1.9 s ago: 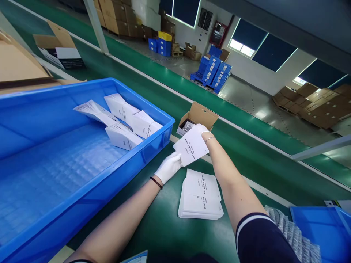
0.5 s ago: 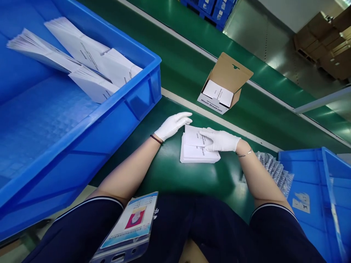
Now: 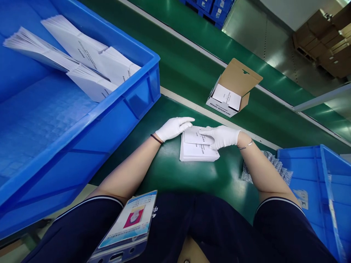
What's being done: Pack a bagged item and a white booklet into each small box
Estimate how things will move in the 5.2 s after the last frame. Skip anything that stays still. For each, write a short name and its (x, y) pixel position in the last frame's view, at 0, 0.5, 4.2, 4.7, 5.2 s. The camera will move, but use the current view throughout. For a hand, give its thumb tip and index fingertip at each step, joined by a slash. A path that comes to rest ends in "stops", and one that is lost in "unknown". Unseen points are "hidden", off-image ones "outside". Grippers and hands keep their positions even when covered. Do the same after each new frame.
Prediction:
item in bubble-wrap bag: hidden hidden (249, 150) (230, 125) (203, 89)
left hand: (191, 124)/(194, 121) (194, 143)/(199, 129) unknown
right hand: (212, 149)/(198, 131) (211, 146)/(199, 130) (247, 148)/(244, 141) unknown

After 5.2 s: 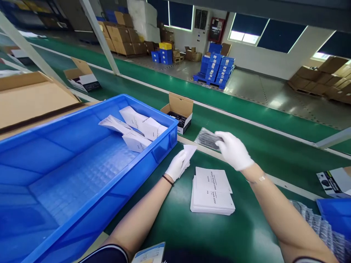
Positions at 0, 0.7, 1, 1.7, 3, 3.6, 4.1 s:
white booklet: hidden (182, 146) (193, 149) (203, 132) (275, 172) stops
item in bubble-wrap bag: (209, 140) (184, 122) (187, 124) hidden hidden hidden hidden
right hand: (220, 140)/(215, 134) (186, 123)/(186, 122) (188, 133)/(188, 127) (189, 134)/(193, 128) (236, 177)/(239, 170) (241, 169)/(227, 167) (225, 181)/(222, 175)

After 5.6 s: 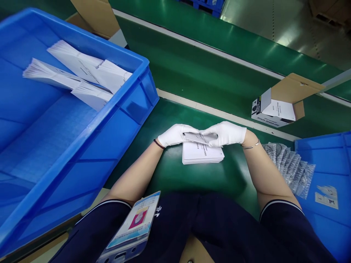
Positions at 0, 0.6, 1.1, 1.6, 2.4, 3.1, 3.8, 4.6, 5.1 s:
white booklet: (200, 137) (197, 133) (199, 136) (199, 120) (193, 109) (177, 112) (172, 102) (211, 84) (224, 87)
white booklet: hidden hidden hidden hidden (201, 136) (201, 136) (201, 136) (201, 136) (199, 124)
item in bubble-wrap bag: (266, 161) (266, 161) (266, 161) (266, 161) (265, 153) (187, 57) (192, 75) hidden hidden
left hand: (196, 140)/(200, 135) (196, 139)/(200, 132) (197, 149)/(205, 135) unknown
right hand: (208, 146)/(200, 135) (203, 141)/(197, 134) (203, 138)/(200, 136) (203, 128)/(197, 119) (260, 147)/(263, 148) (193, 56)/(190, 53) (176, 98)/(172, 88) (197, 106)/(200, 91) (210, 130)/(200, 122)

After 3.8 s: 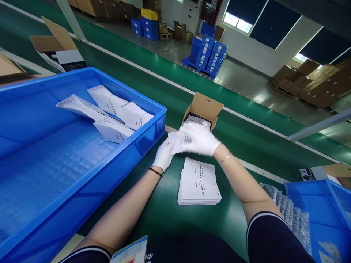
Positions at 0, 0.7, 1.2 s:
white booklet: (180, 141) (211, 129) (221, 133)
white booklet: (199, 172) (199, 172) (198, 159)
left hand: (177, 142)/(176, 135) (182, 146)/(185, 141) (189, 155)/(191, 147)
right hand: (183, 137)/(180, 129) (198, 143)/(201, 132) (209, 166)/(199, 158)

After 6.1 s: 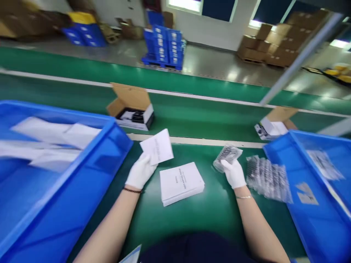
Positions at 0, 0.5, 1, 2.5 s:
white booklet: (157, 148) (151, 159) (152, 152) (178, 123)
item in bubble-wrap bag: (227, 158) (156, 119) (150, 117) hidden
left hand: (150, 155)/(150, 146) (145, 154)/(149, 150) (142, 151)/(145, 145) (143, 148)/(149, 144)
right hand: (221, 160)/(222, 155) (166, 120)/(162, 111) (153, 116)/(155, 115) (186, 200)/(173, 177)

